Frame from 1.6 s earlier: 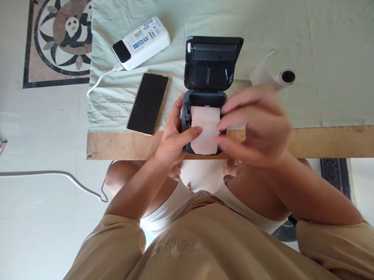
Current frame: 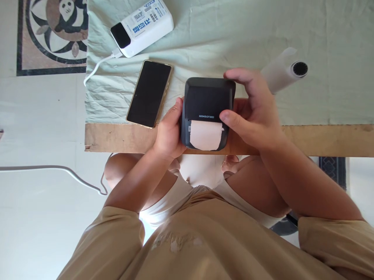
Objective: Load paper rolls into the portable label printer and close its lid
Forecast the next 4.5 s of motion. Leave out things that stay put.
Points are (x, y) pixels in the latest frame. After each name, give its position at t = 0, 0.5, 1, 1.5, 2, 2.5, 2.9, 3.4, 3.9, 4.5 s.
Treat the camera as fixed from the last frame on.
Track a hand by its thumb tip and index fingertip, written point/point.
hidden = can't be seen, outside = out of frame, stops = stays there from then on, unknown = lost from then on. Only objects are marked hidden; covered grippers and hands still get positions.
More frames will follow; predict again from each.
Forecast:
black portable label printer: (207, 113) (215, 111) (219, 117) (214, 115) (207, 111) (209, 111) (211, 111) stops
white paper roll with narrow core: (206, 134) (216, 118) (219, 120) (296, 81) (249, 95) (247, 96) (247, 96) (247, 96) (247, 96) hidden
white paper roll with wide black core: (285, 75) (285, 75) (285, 75) (285, 75) (285, 75) (285, 75) (276, 73) (311, 76) (322, 58) (272, 72)
left hand: (180, 88)/(198, 104) (194, 91)/(206, 99) (207, 96)/(215, 96) (201, 90)/(205, 100) (190, 89)/(200, 99) (188, 89)/(203, 99) (197, 89)/(203, 101) (198, 92)/(201, 99) (200, 93)/(203, 99) (202, 97)/(205, 96)
right hand: (214, 113)/(218, 79) (250, 89)/(254, 82) (223, 115)/(216, 104) (276, 76)/(267, 65) (236, 102)/(237, 92) (276, 82)/(295, 55) (267, 87)/(279, 54) (268, 88)/(290, 60) (279, 85)/(299, 23) (243, 99)/(253, 55)

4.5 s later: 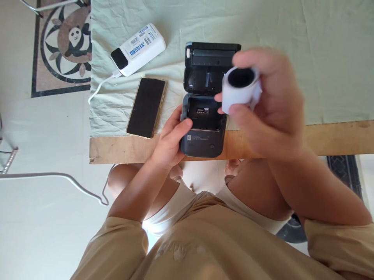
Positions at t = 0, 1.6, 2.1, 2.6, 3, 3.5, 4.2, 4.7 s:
black portable label printer: (203, 122) (191, 126) (203, 125) (203, 124) (201, 122) (207, 117) (206, 121) (203, 121)
white paper roll with wide black core: (240, 89) (188, 153) (199, 154) (201, 151) (199, 146) (208, 121) (228, 126) (288, 76)
left hand: (191, 109)/(196, 106) (180, 117)/(188, 111) (191, 123)/(194, 115) (186, 113)/(195, 114) (181, 105)/(189, 116) (186, 108)/(194, 108) (189, 110)/(197, 108) (184, 103)/(190, 111)
right hand: (226, 109)/(227, 73) (205, 139)/(202, 101) (205, 135)/(204, 97) (207, 134)/(204, 100) (203, 137)/(204, 100) (236, 100)/(246, 103) (225, 133)/(228, 105) (268, 91)/(282, 71)

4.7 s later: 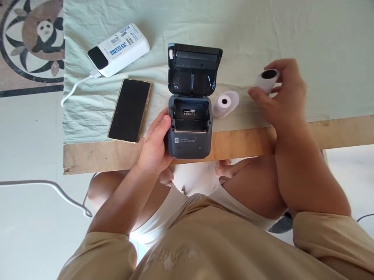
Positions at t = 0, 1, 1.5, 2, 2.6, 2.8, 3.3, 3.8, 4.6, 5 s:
white paper roll with narrow core: (223, 104) (225, 106) (238, 88) (198, 114) (191, 127) (192, 128) (194, 139) (191, 152) (191, 144) (195, 132)
white paper roll with wide black core: (265, 82) (248, 86) stops
left hand: (170, 107)/(177, 115) (167, 109)/(178, 115) (168, 107)/(180, 113) (186, 118)/(183, 110) (177, 118)/(180, 111) (184, 125)/(179, 109) (188, 132)/(178, 109) (180, 122)/(184, 119) (162, 105)/(179, 115) (169, 108)/(184, 116)
right hand: (249, 96)/(260, 77) (213, 114)/(208, 102) (230, 100)/(229, 72) (209, 124)/(193, 117) (190, 137)/(189, 150) (193, 152)/(191, 144) (200, 127)/(206, 119) (195, 142)/(190, 99) (199, 131)/(194, 91) (205, 119)/(215, 89)

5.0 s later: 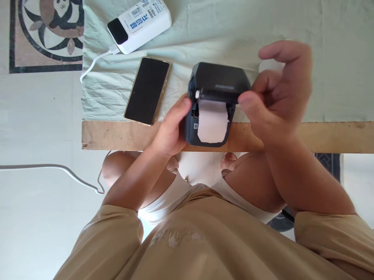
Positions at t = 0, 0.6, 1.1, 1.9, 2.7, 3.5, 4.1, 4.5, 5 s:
black portable label printer: (213, 105) (215, 110) (205, 105) (206, 107) (206, 106) (207, 106) (210, 105) (210, 109) (209, 109)
white paper roll with narrow core: (213, 118) (221, 119) (273, 79) (249, 90) (249, 90) (249, 90) (249, 90) hidden hidden
white paper roll with wide black core: (286, 66) (286, 66) (281, 65) (277, 64) (285, 69) (298, 73) (326, 42) (223, 93) (222, 94)
left hand: (190, 87)/(205, 98) (212, 104)/(215, 102) (184, 88)/(196, 98) (176, 93)/(197, 96) (178, 93)/(198, 99) (188, 93)/(198, 100) (193, 90)/(202, 96) (199, 96)/(203, 97) (198, 96)/(202, 96)
right hand: (234, 99)/(246, 68) (221, 118)/(220, 114) (261, 82)/(262, 73) (265, 91)/(279, 52) (287, 69)/(291, 57) (307, 50)/(293, 59) (299, 72)/(353, 4) (213, 100)/(215, 78) (222, 108)/(219, 100)

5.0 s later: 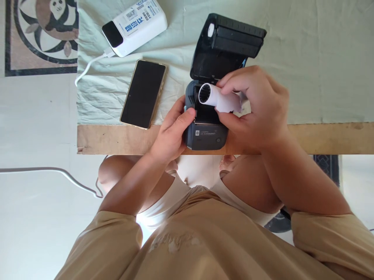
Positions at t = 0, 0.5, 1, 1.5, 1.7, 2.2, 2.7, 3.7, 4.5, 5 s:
black portable label printer: (206, 113) (206, 111) (208, 111) (202, 115) (209, 117) (208, 116) (209, 116) (215, 111) (209, 112) (207, 111)
white paper roll with wide black core: (219, 98) (209, 109) (208, 120) (201, 142) (205, 147) (206, 144) (207, 143) (216, 121) (223, 124) (294, 72)
left hand: (195, 100)/(199, 100) (190, 97)/(199, 100) (209, 124)/(199, 107) (187, 108)/(196, 102) (193, 111)/(200, 101) (198, 116)/(193, 103) (180, 97)/(200, 105) (187, 101)/(200, 107) (199, 108)/(204, 95) (191, 95)/(196, 101)
right hand: (219, 112)/(217, 105) (216, 112)/(211, 120) (252, 82)/(253, 37) (216, 122)/(215, 100) (209, 131)/(208, 89) (206, 129)/(207, 91) (208, 127)/(209, 90) (247, 100)/(247, 85) (226, 133)/(231, 95) (268, 87)/(280, 70)

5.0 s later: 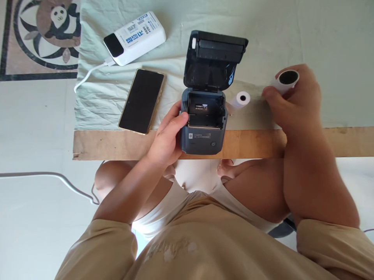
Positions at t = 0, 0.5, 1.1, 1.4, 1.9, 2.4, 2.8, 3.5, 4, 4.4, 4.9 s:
white paper roll with narrow core: (240, 100) (240, 100) (246, 100) (252, 100) (211, 111) (210, 127) (210, 127) (207, 135) (205, 145) (205, 148) (207, 143)
white paper roll with wide black core: (283, 82) (271, 81) stops
left hand: (188, 104)/(193, 108) (189, 104)/(195, 107) (188, 104)/(195, 108) (189, 105)/(195, 106) (196, 111)/(195, 104) (191, 115)/(196, 104) (207, 137)/(193, 97) (204, 144)/(183, 90) (194, 128)/(189, 98) (196, 129)/(197, 103) (180, 103)/(196, 107)
right hand: (260, 95)/(270, 80) (249, 111)/(253, 81) (241, 102)/(242, 86) (240, 102)/(248, 75) (212, 117)/(204, 108) (212, 134)/(211, 145) (240, 104)/(243, 81) (216, 122)/(217, 118) (208, 130)/(209, 92) (205, 141)/(207, 94) (210, 127)/(211, 88)

